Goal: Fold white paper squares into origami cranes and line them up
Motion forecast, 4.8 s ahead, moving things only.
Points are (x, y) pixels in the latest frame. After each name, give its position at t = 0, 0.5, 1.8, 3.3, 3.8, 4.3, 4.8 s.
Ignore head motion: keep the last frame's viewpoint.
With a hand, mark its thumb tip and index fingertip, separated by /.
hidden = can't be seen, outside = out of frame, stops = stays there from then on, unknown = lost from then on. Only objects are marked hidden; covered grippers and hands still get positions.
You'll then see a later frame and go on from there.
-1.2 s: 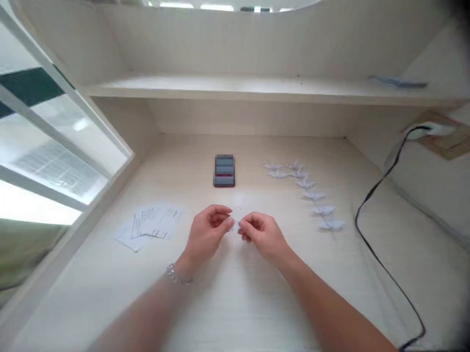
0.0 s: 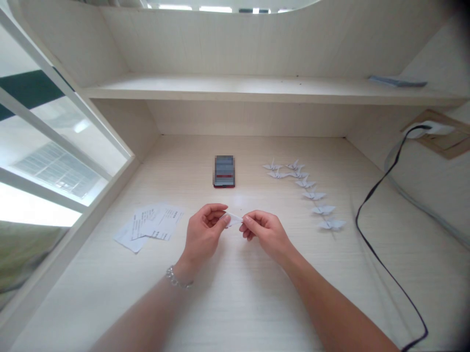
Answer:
left hand: (230, 217)/(227, 208) (229, 227)/(233, 221) (238, 225)/(236, 216) (238, 224)/(239, 228) (235, 223)/(236, 226) (236, 222)/(236, 225) (239, 229)/(240, 232)
right hand: (246, 218)/(243, 225) (247, 226)/(247, 222) (244, 221)/(241, 229) (243, 225)/(241, 231) (243, 224)/(242, 228) (244, 222)/(243, 227) (243, 230)/(241, 235)

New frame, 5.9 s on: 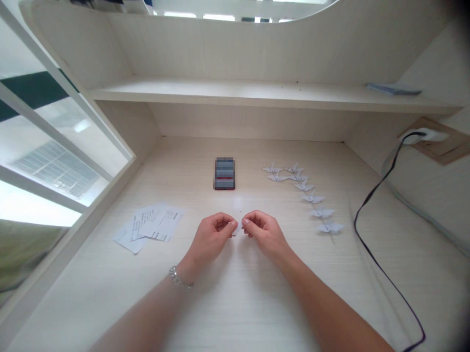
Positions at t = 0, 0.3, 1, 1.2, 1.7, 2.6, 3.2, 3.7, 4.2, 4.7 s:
small folded white origami paper: (239, 228) (238, 242) (247, 238) (259, 223) (244, 229) (240, 218) (239, 217) (241, 225) (242, 225) (241, 231)
left hand: (238, 224)/(239, 227) (238, 235)/(241, 240) (239, 239)/(241, 242) (238, 234)/(241, 238) (243, 230)/(245, 232) (240, 223)/(244, 222) (239, 222)/(241, 223) (239, 223)/(242, 227) (239, 222)/(241, 222) (241, 229)/(241, 224)
right hand: (245, 221)/(243, 225) (244, 230)/(243, 234) (253, 226)/(252, 230) (263, 215)/(263, 219) (250, 218)/(248, 222) (241, 226)/(243, 216) (247, 216)/(243, 213) (245, 218)/(245, 219) (248, 218)/(245, 223) (242, 222)/(241, 219)

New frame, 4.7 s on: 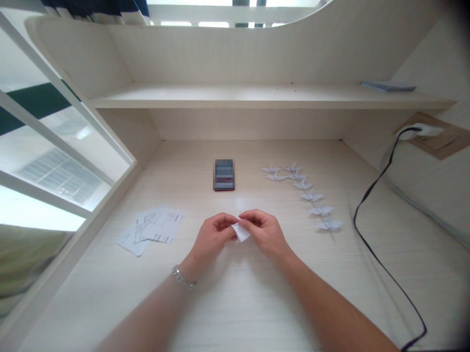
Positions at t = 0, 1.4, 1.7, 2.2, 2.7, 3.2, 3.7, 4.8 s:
small folded white origami paper: (241, 231) (237, 221) (236, 223) (235, 221) (234, 224) (235, 220) (236, 219) (233, 216)
left hand: (241, 229)/(241, 224) (238, 219)/(239, 213) (236, 222)/(240, 214) (237, 219)/(237, 212) (240, 222)/(239, 214) (237, 218)/(238, 212) (235, 213)/(238, 209) (235, 219)/(240, 213)

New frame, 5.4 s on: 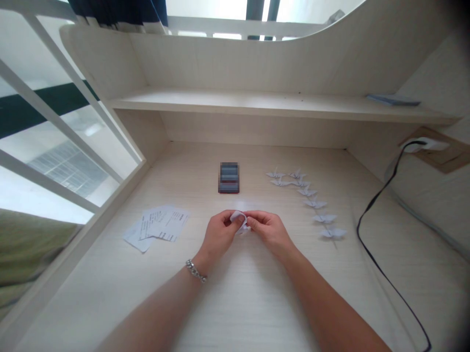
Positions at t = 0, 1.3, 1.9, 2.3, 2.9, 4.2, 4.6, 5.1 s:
left hand: (244, 218)/(246, 216) (244, 221)/(246, 215) (246, 222)/(249, 222) (245, 225)/(247, 230) (244, 219)/(245, 217) stops

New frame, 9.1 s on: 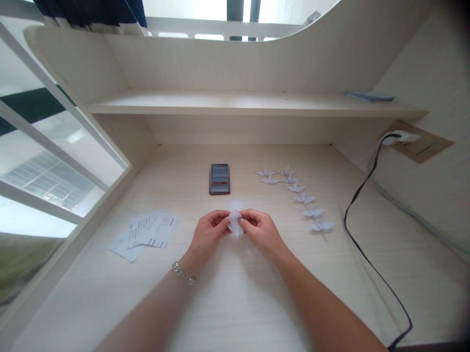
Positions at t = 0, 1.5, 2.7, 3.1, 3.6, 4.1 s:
small folded white origami paper: (236, 223) (236, 230) (239, 241) (239, 239) (237, 233) (235, 223)
left hand: (233, 220)/(234, 216) (237, 224)/(237, 224) (240, 235)/(239, 241) (241, 234)/(241, 240) (238, 226)/(239, 228) (238, 224)/(234, 214)
right hand: (240, 220)/(233, 218) (239, 220)/(238, 218) (239, 224)/(239, 216) (243, 215)/(241, 211) (239, 219)/(237, 218) (237, 221)/(237, 219)

